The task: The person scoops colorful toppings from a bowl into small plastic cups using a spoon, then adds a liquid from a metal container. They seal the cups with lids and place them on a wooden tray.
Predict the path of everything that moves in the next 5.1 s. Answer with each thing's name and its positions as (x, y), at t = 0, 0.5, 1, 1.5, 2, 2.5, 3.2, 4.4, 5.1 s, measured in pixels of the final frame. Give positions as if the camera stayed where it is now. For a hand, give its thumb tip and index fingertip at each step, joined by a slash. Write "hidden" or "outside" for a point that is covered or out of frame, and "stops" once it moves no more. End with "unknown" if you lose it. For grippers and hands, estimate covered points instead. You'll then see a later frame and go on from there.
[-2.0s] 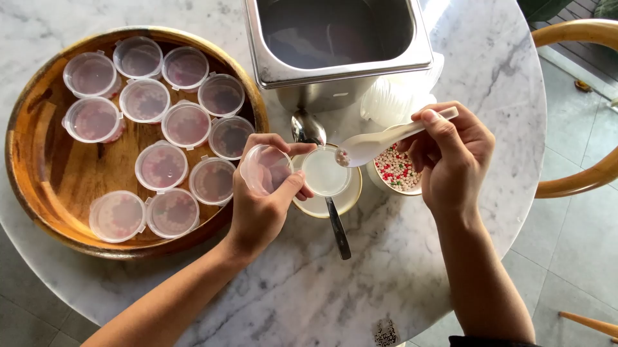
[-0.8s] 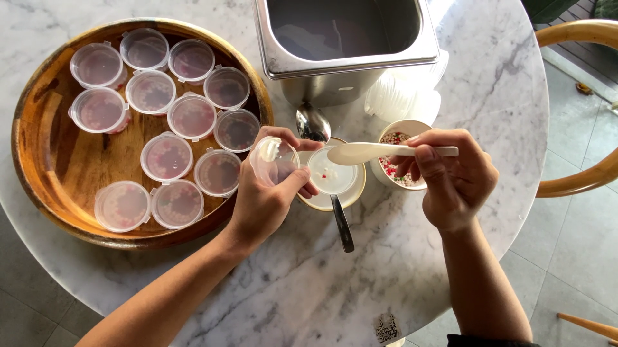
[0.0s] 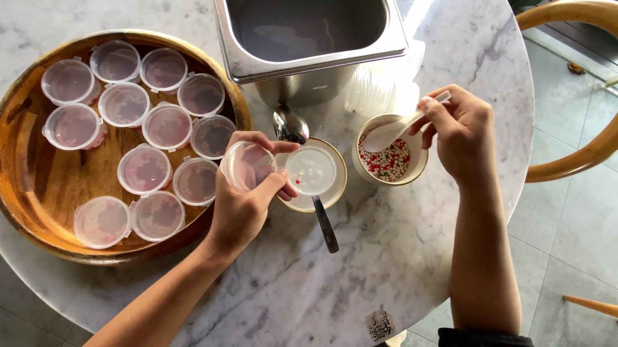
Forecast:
white plastic soup spoon: (401, 125) (398, 127) (405, 124) (395, 140) (353, 162) (433, 120) (402, 125) (400, 128) (413, 126)
right hand: (427, 101)/(418, 113) (421, 103)/(415, 117) (434, 99)/(427, 113) (432, 115)/(420, 122) (390, 157)/(381, 154) (464, 96)/(456, 107) (429, 100)/(421, 112) (426, 100)/(417, 112) (448, 102)/(438, 110)

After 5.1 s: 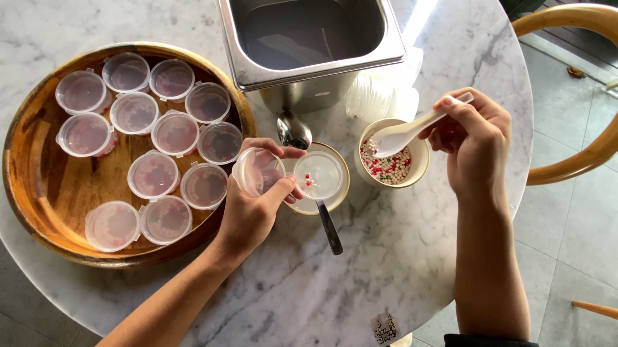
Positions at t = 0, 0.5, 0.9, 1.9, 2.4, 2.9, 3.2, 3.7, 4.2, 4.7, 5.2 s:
white plastic soup spoon: (413, 129) (363, 155) (352, 163) (359, 155) (417, 140) (355, 179) (362, 180) (372, 174) (376, 168) (351, 150) (371, 137)
right hand: (447, 105)/(437, 113) (396, 141)/(388, 145) (370, 170)/(365, 166) (380, 153)/(371, 150) (458, 136)/(454, 142) (377, 197)/(376, 188) (378, 206)/(378, 190) (397, 210)/(391, 194) (421, 218)/(413, 193) (392, 160)/(375, 162) (411, 129)/(411, 125)

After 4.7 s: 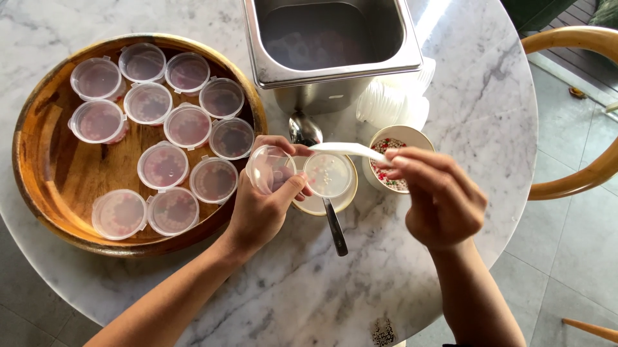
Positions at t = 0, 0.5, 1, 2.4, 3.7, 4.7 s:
clear plastic cup with hinged lid: (325, 174) (325, 174) (323, 173) (285, 146) (312, 170) (307, 157)
white plastic soup spoon: (367, 152) (383, 141) (433, 150) (389, 147) stops
metal spoon: (326, 200) (326, 200) (326, 200) (354, 177) (401, 170) (365, 161)
left hand: (303, 175)/(296, 157) (301, 175)/(294, 156) (300, 176)/(289, 157) (256, 149)/(235, 131) (293, 175)/(278, 156) (286, 160)/(269, 146)
right hand: (406, 165)/(389, 165) (424, 136)/(424, 132) (452, 107)/(448, 108) (362, 185)/(355, 180) (414, 168)/(404, 159) (372, 164)/(366, 152)

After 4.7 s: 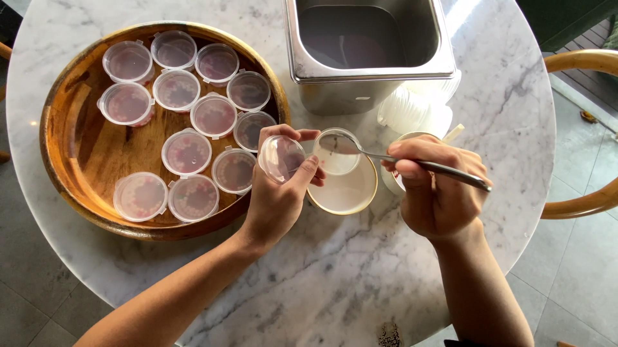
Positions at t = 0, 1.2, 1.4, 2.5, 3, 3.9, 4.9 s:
right hand: (410, 164)/(400, 153) (417, 154)/(401, 148) (423, 153)/(403, 148) (413, 148)/(400, 148) (417, 152)/(399, 151) (418, 169)/(398, 165) (413, 168)/(398, 162)

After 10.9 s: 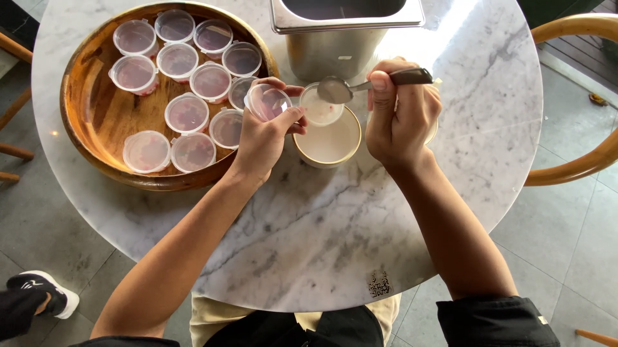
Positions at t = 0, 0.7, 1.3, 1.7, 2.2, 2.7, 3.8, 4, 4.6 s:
right hand: (384, 75)/(371, 80) (385, 78)/(371, 85) (385, 80)/(373, 87) (377, 78)/(367, 88) (378, 81)/(366, 86) (374, 84)/(358, 91) (382, 81)/(367, 90) (377, 80)/(362, 89) (377, 79)/(362, 89)

